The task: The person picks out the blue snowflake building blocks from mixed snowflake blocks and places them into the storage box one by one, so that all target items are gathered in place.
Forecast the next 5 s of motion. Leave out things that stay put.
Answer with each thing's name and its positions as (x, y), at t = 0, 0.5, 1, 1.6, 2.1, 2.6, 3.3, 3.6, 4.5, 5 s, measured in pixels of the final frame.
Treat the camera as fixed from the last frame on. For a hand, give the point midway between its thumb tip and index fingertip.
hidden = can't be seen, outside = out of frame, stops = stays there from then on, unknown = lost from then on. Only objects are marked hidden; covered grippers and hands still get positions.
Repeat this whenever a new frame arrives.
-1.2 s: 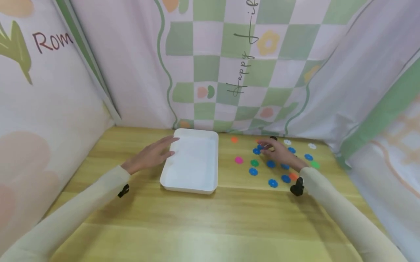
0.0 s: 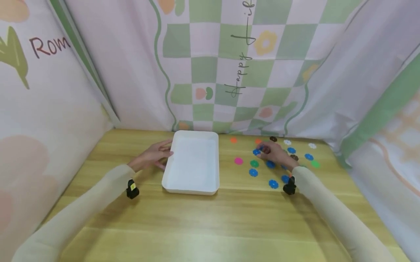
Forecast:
blue snowflake block: (257, 152) (257, 152) (253, 146) (238, 140) (215, 137) (196, 142) (180, 145) stops
right hand: (265, 153) (266, 152) (263, 143) (250, 139) (229, 136) (208, 140) (193, 142) (196, 139) (236, 129) (255, 138)

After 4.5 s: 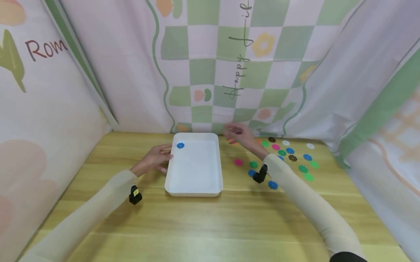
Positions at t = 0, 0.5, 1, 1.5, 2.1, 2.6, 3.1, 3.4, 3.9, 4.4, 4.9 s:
blue snowflake block: (252, 173) (252, 173) (252, 173) (252, 173) (250, 173) (252, 173) (249, 171) (248, 171) (235, 154) (214, 139) (198, 143)
right hand: (235, 130) (254, 139) (261, 159) (260, 171) (259, 173) (259, 172) (256, 172) (255, 170) (245, 151) (225, 138) (210, 143)

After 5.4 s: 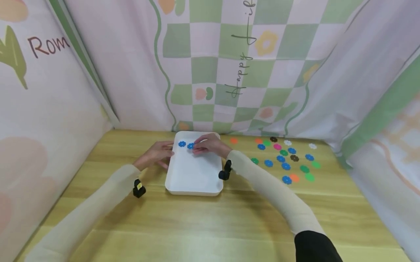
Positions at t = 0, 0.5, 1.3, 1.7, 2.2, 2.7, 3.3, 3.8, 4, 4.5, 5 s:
blue snowflake block: (191, 146) (181, 148) (180, 153) stops
right hand: (204, 145) (193, 146) (195, 150) (201, 149) (219, 139) (250, 138) (272, 151) (276, 159) (276, 162) stops

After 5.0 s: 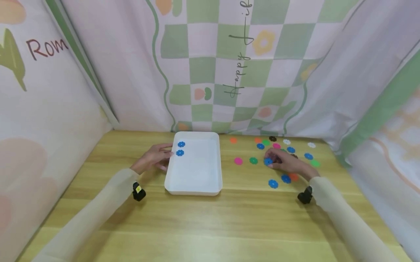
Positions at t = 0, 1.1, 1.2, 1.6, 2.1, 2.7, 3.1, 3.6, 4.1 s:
blue snowflake block: (268, 162) (241, 149) (237, 146) (220, 143) (198, 149) (182, 161) stops
right hand: (275, 162) (251, 147) (247, 144) (232, 140) (210, 147) (194, 158) (191, 160) (194, 154) (206, 143)

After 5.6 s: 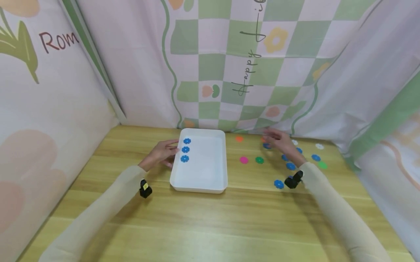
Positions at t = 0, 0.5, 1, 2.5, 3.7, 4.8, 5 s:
blue snowflake block: (279, 184) (279, 184) (279, 184) (273, 174) (228, 152) (189, 160) (186, 165)
right hand: (273, 134) (278, 151) (285, 172) (279, 175) (239, 151) (201, 158) (197, 162)

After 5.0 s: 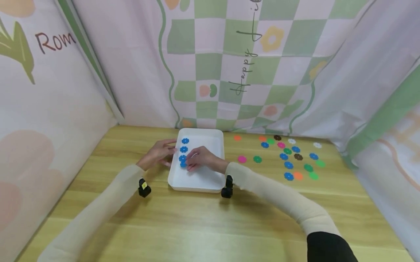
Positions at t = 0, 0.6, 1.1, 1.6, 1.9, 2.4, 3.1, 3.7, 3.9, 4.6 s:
right hand: (195, 162) (192, 166) (198, 156) (214, 143) (229, 135) (256, 132) (273, 136) (273, 146) stops

